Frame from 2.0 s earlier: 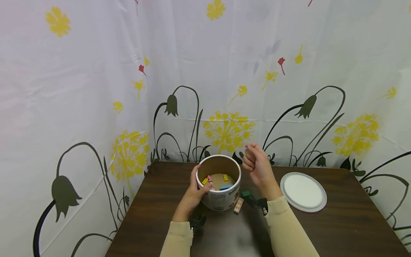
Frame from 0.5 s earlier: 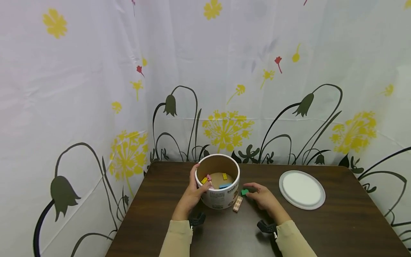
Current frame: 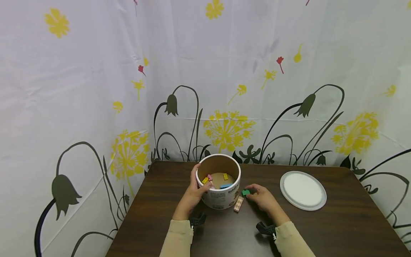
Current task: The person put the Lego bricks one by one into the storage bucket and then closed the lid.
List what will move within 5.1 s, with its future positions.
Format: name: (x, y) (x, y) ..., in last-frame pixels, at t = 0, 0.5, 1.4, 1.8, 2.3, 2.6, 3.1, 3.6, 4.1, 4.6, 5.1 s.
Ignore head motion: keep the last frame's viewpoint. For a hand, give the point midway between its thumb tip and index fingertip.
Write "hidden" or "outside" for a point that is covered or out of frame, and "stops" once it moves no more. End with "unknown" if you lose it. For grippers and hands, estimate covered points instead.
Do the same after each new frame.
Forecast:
green Lego brick: (246, 192) (245, 192) (259, 188) (258, 181) (235, 161) (220, 166) (220, 166) (218, 177) stops
right hand: (237, 191) (239, 191) (251, 185) (252, 178) (227, 157) (213, 160) (213, 160) (212, 159) (212, 160) (219, 160) (229, 172)

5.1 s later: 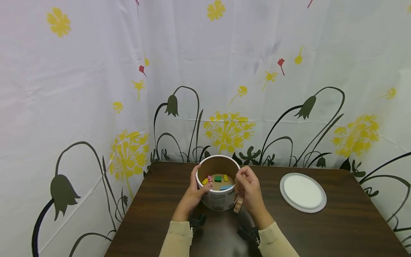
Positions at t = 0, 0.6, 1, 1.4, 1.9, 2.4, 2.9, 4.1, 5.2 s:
long beige Lego brick: (238, 206) (238, 206) (239, 205) (239, 205) (239, 202) (243, 197) (251, 173) (218, 154) (222, 185)
right hand: (229, 174) (230, 193) (228, 199) (228, 202) (229, 201) (232, 196) (240, 171) (209, 153) (230, 174)

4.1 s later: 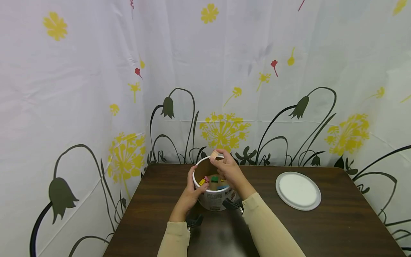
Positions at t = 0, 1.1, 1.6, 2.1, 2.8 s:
long beige Lego brick: (215, 154) (218, 185) stops
round white bucket lid: (298, 191) (298, 191) (297, 192) (295, 191) (294, 173)
left hand: (195, 173) (190, 171) (263, 206) (274, 195) (267, 177)
right hand: (205, 154) (226, 174) (299, 186) (306, 190) (308, 174)

